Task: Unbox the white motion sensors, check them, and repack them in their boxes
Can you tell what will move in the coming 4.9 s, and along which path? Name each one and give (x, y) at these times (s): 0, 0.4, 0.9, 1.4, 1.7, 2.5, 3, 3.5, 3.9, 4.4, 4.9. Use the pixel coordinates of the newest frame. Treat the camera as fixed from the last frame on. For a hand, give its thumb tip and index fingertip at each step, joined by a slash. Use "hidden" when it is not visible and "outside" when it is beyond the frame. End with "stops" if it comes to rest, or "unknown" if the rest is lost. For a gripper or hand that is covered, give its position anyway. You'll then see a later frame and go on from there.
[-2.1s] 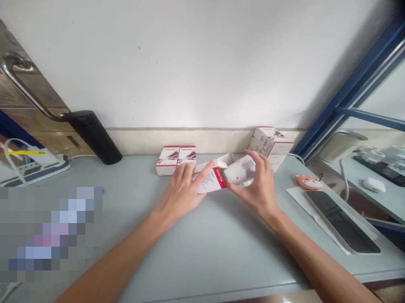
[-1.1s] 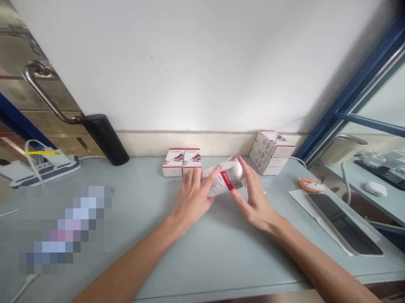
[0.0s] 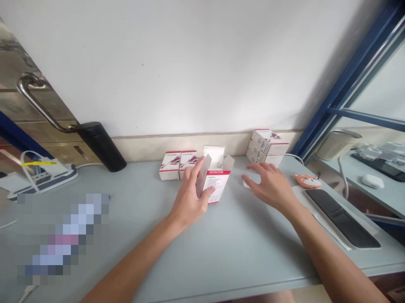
red and white sensor box: (215, 184) (216, 185) (213, 185) (212, 186) (215, 185) (215, 187) (214, 187) (215, 183) (218, 177) (224, 177) (214, 176)
white mounting bracket: (247, 183) (246, 180) (209, 167) (211, 169) (212, 171) (216, 171) (216, 172) (216, 174) (217, 175) hidden hidden
small white bracket joint: hidden hidden hidden hidden (255, 191) (224, 168) hidden hidden hidden hidden hidden
left hand: (209, 186)/(201, 159) (211, 190)/(198, 170) (211, 188)/(200, 171) (208, 188)/(207, 171) (208, 189)/(210, 174) (209, 189)/(213, 169) (210, 191)/(212, 171) (211, 189)/(202, 160) (213, 191)/(202, 163) (211, 196)/(224, 182) (210, 190)/(208, 168)
right hand: (246, 175)/(248, 170) (246, 183)/(241, 179) (228, 173)/(203, 161) (229, 172)/(200, 157) (254, 173)/(245, 161) (227, 167)/(228, 169) (219, 167)/(222, 160) (233, 160)/(225, 154) (233, 158)/(229, 159) (226, 166)/(228, 162) (224, 170)/(223, 172)

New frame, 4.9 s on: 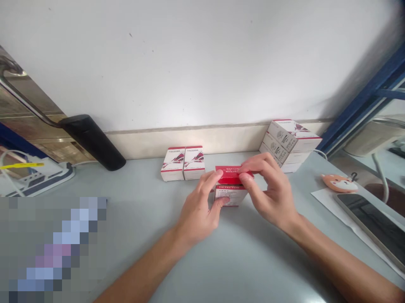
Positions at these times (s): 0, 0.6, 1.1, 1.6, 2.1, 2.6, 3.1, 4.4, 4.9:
red and white sensor box: (231, 187) (219, 179) (201, 168) (167, 151) (171, 153) stops
red and white sensor box: (293, 135) (293, 135) (293, 135) (293, 135) (293, 135) (257, 141) (218, 183) (220, 198) (219, 196)
left hand: (222, 198)/(220, 173) (213, 184)/(199, 168) (168, 163)/(166, 154) (150, 161)/(160, 154) (165, 163)/(160, 154) (215, 187)/(212, 169) (224, 193)/(205, 166) unknown
right hand: (242, 176)/(241, 178) (227, 200)/(226, 163) (217, 189)/(214, 169) (175, 169)/(164, 164) (240, 145)/(237, 133) (274, 143)/(268, 140) (227, 194)/(226, 169) (231, 207)/(224, 188) (245, 191)/(232, 183)

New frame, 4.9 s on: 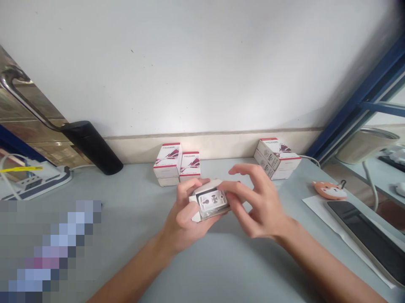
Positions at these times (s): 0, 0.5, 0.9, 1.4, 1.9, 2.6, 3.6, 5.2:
red and white sensor box: (210, 202) (212, 200) (214, 199) (216, 200) (218, 196) (215, 192) (207, 184) hidden
white mounting bracket: (212, 200) (216, 201) (219, 201) (256, 159) hidden hidden (236, 181) (236, 181)
small white bracket joint: hidden hidden hidden (226, 192) (226, 187) hidden (244, 168) (243, 176)
right hand: (235, 197)/(222, 190) (247, 185)/(245, 186) (223, 208)/(215, 196) (260, 159)/(256, 165) (239, 173)/(240, 173) (254, 170)/(245, 166) (248, 170)/(247, 172) (217, 205)/(212, 199)

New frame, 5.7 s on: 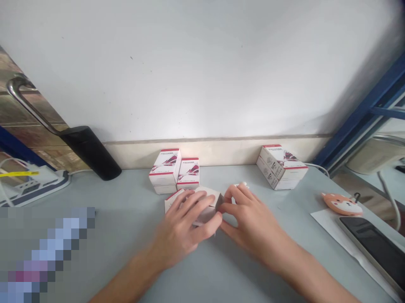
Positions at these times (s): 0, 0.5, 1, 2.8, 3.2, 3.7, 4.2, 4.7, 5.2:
red and white sensor box: (196, 209) (215, 194) (219, 189) (226, 170) (235, 165) (222, 167) stops
white motion sensor with antenna: hidden hidden hidden (281, 173) (284, 174) (278, 177) (234, 203) (213, 211) (221, 206)
clear plastic bag: hidden hidden hidden (299, 169) (301, 170) (295, 172) (246, 190) (223, 191) (251, 177)
left hand: (201, 213)/(217, 217) (203, 205)/(210, 187) (214, 208)/(218, 186) (223, 191)/(224, 166) (228, 172)/(236, 161) (233, 178)/(237, 167) (223, 207)/(234, 210) (207, 199)/(219, 197) (212, 202)/(222, 197)
right hand: (221, 216)/(219, 220) (241, 190)/(234, 192) (247, 178)/(242, 182) (321, 154)/(313, 163) (319, 158)/(320, 167) (318, 156)/(309, 165) unknown

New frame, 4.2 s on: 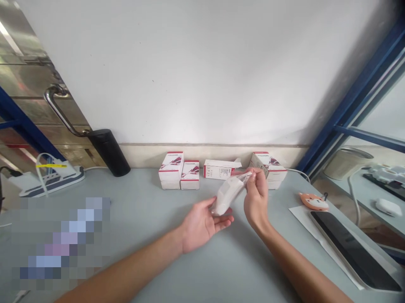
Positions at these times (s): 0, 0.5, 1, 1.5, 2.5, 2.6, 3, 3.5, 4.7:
white motion sensor with antenna: (227, 195) (211, 200) (217, 197) (204, 192) (213, 204) (216, 204) (220, 213) (214, 209) (211, 211)
clear plastic bag: (237, 184) (219, 184) (241, 175) (221, 160) stops
left hand: (219, 198)/(227, 201) (207, 191)/(216, 191) (210, 193)/(218, 191) (201, 190)/(206, 184) (207, 196)/(215, 197) (209, 197)/(215, 199) (213, 202)/(223, 206) (208, 197)/(220, 208) (204, 201)/(220, 203)

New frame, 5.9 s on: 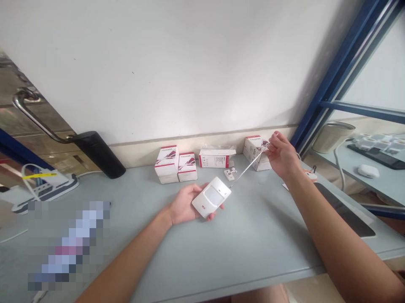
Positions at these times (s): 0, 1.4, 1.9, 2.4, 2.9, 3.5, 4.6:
white motion sensor with antenna: (211, 197) (209, 196) (199, 190) (204, 188) (204, 189) (205, 189) (200, 183)
clear plastic bag: (214, 147) (214, 147) (214, 147) (214, 147) (207, 148) (213, 132) (225, 171)
left hand: (204, 190)/(219, 192) (203, 188)/(215, 190) (195, 182)/(209, 184) (198, 180)/(211, 182) (199, 182)/(213, 182) (199, 181)/(212, 183) (194, 177)/(206, 178)
right hand: (269, 136)/(276, 135) (255, 144)/(261, 144) (218, 170)/(218, 176) (219, 148)/(220, 147) (209, 148)/(209, 149) (225, 129)/(225, 130) (238, 161)/(227, 161)

